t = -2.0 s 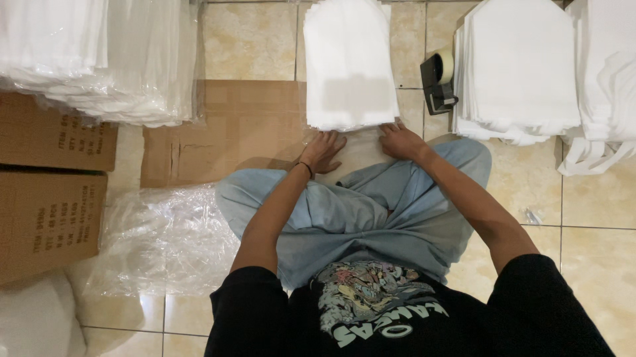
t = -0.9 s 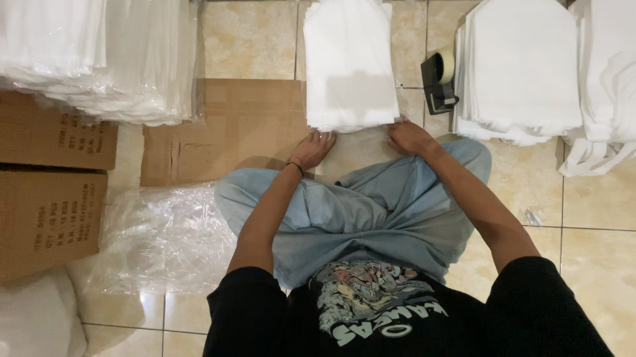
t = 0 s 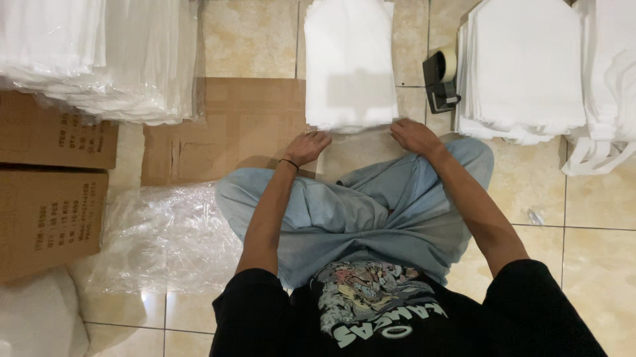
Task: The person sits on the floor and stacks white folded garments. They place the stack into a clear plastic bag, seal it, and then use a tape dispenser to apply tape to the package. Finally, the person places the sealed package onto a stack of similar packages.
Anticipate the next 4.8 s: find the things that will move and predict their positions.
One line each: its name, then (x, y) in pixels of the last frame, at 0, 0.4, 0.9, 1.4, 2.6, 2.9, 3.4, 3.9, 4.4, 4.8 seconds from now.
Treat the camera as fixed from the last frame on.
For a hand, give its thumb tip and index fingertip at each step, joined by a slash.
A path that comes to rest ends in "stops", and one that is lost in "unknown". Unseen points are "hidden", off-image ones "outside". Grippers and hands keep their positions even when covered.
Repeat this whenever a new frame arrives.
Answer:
left hand: (324, 142)/(331, 138) (323, 120)/(317, 128) (313, 120)/(312, 125) (301, 106)/(299, 113) (307, 107)/(304, 111) (303, 105)/(304, 107) (299, 112)/(297, 114) (304, 110)/(306, 111) stops
right hand: (390, 134)/(391, 129) (388, 116)/(396, 121) (395, 119)/(394, 115) (387, 104)/(389, 102) (390, 98)/(396, 102) (390, 97)/(395, 100) (377, 100)/(372, 99) (346, 121)/(359, 94) (340, 119)/(360, 93) (349, 113)/(361, 93)

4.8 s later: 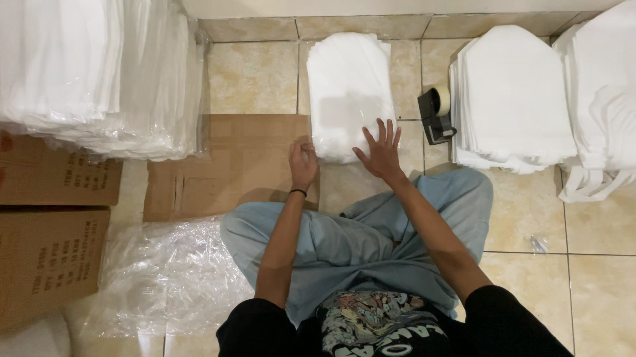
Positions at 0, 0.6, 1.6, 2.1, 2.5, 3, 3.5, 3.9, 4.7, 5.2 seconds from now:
left hand: (310, 147)/(309, 144) (313, 147)/(310, 143) (327, 157)/(313, 145) (327, 156)/(319, 159) (323, 151)/(315, 157) (321, 151)/(317, 158) (316, 144)/(316, 152) (316, 141)/(316, 149) (323, 141)/(326, 136) (382, 159)/(378, 135)
right hand: (353, 149)/(363, 128) (353, 150)/(359, 130) (349, 151)/(353, 129) (359, 141)/(365, 134) (361, 149)/(366, 139) (384, 140)/(383, 137) (383, 129)/(393, 137) stops

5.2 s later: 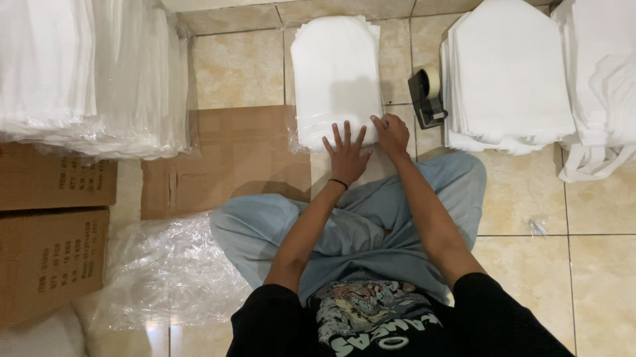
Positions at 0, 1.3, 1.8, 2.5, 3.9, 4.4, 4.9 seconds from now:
black tape dispenser with tape roll: (427, 97) (423, 101) (423, 103) (414, 98) stops
left hand: (370, 151)/(364, 127) (373, 149)/(371, 123) (373, 149)/(370, 122) (372, 148)/(369, 120) (373, 147)/(370, 121) (374, 151)/(370, 118) (366, 138)/(363, 117)
right hand: (372, 118)/(382, 128) (429, 105)/(430, 110) (428, 118)/(439, 113) (425, 115)/(437, 127) (397, 134)/(407, 143) (370, 120)/(380, 130) (373, 112)/(381, 122)

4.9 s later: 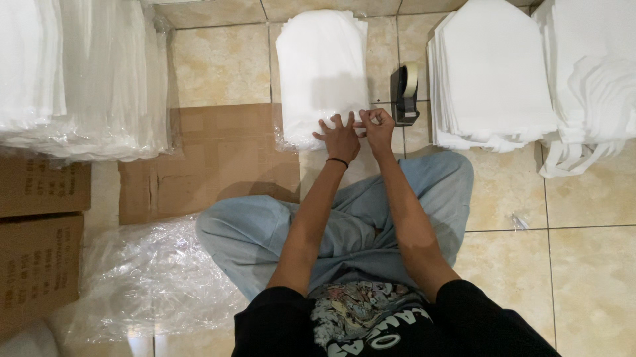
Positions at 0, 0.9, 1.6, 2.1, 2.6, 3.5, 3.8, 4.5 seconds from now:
left hand: (354, 135)/(350, 114) (352, 133)/(348, 110) (349, 131)/(347, 109) (291, 132)/(279, 115) (280, 126)/(280, 125) (280, 121)/(277, 126) (282, 121)/(277, 123) (284, 123)/(282, 127)
right hand: (361, 109)/(369, 119) (357, 113)/(368, 113) (359, 108)/(369, 113) (358, 109)/(367, 114) (357, 112)/(366, 116) (356, 112)/(364, 119) (412, 111)/(406, 109) (408, 108)/(407, 107)

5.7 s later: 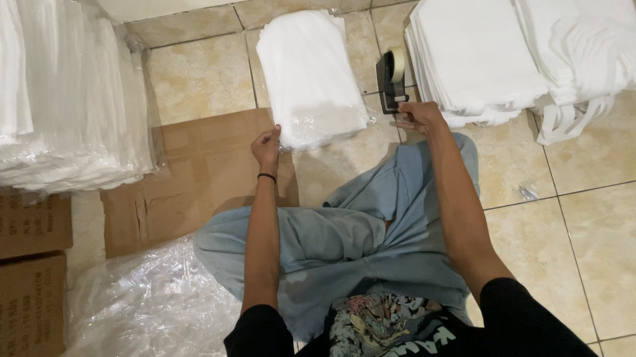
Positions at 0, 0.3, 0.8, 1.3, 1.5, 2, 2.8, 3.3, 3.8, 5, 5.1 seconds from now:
stack of white garments in clear plastic bag: (312, 79) (312, 79) (310, 77) (311, 76) (313, 78) (314, 75) (316, 71) (315, 67) (313, 66) (312, 70) (312, 71)
left hand: (280, 126)/(278, 131) (280, 126)/(279, 131) (281, 124)/(280, 129) (284, 123)/(282, 130) (285, 121)/(283, 128) (281, 123)/(285, 130) (284, 120)/(286, 126) (284, 117)/(285, 123) (282, 116)/(283, 121) (279, 114)/(266, 108) (282, 113)/(262, 111)
right hand: (399, 105)/(399, 106) (399, 107)/(399, 107) (351, 125)/(352, 120) (279, 121)/(281, 119) (281, 121)/(284, 119) (284, 120)/(285, 120) (286, 115)/(295, 117) (287, 113)/(297, 114) (279, 113)/(294, 114) (327, 101)/(333, 93) (356, 94)/(363, 85)

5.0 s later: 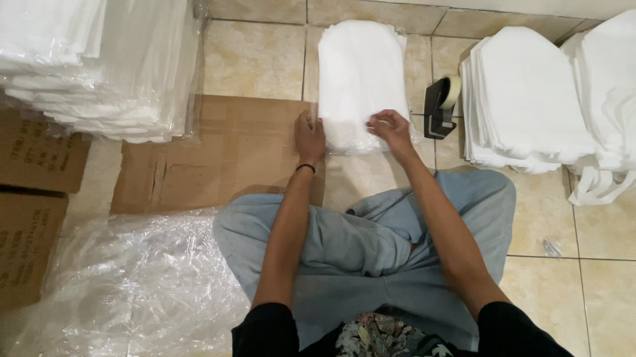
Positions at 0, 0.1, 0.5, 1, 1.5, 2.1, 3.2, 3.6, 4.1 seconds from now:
stack of white garments in clear plastic bag: (363, 87) (362, 89) (358, 104) (362, 112) (393, 106) (355, 94) (354, 103) stops
left hand: (319, 121)/(307, 112) (323, 121)/(303, 114) (329, 121)/(311, 130) (326, 128)/(319, 112) (296, 98)/(290, 61) (329, 130)/(306, 122) (328, 131)/(311, 130) (328, 131)/(326, 107) (338, 138)/(325, 119)
right hand: (370, 120)/(377, 114) (398, 120)/(407, 114) (397, 139)/(404, 128) (408, 136)/(410, 119) (458, 89)/(437, 83) (388, 120)/(384, 129) (398, 145)/(395, 154) (405, 136)/(412, 118) (371, 156)/(385, 129)

